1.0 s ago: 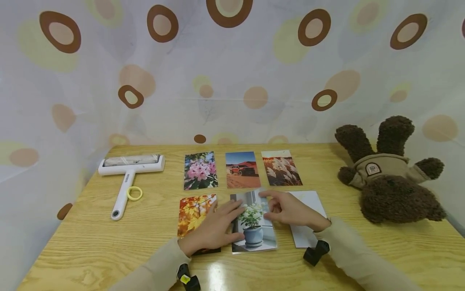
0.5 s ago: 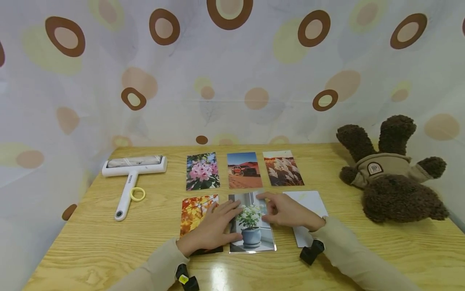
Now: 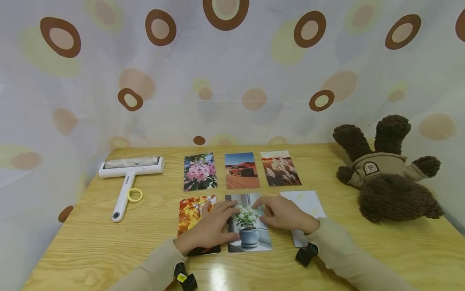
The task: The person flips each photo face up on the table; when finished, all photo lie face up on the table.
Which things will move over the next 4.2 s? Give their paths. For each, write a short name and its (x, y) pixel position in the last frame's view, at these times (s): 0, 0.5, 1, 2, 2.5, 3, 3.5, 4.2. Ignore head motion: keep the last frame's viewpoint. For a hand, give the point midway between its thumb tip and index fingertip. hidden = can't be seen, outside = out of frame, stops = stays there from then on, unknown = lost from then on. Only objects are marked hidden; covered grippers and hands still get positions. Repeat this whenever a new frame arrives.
red flower photo with white back: (305, 217) (305, 217) (305, 217) (307, 224) (306, 227) (298, 227) (303, 226) (311, 227)
left hand: (246, 220) (260, 209) (296, 222) (298, 207) (297, 196) (299, 194) (305, 201) (313, 211)
right hand: (260, 211) (279, 204) (303, 200) (307, 204) (304, 199) (298, 196) (302, 185) (310, 189)

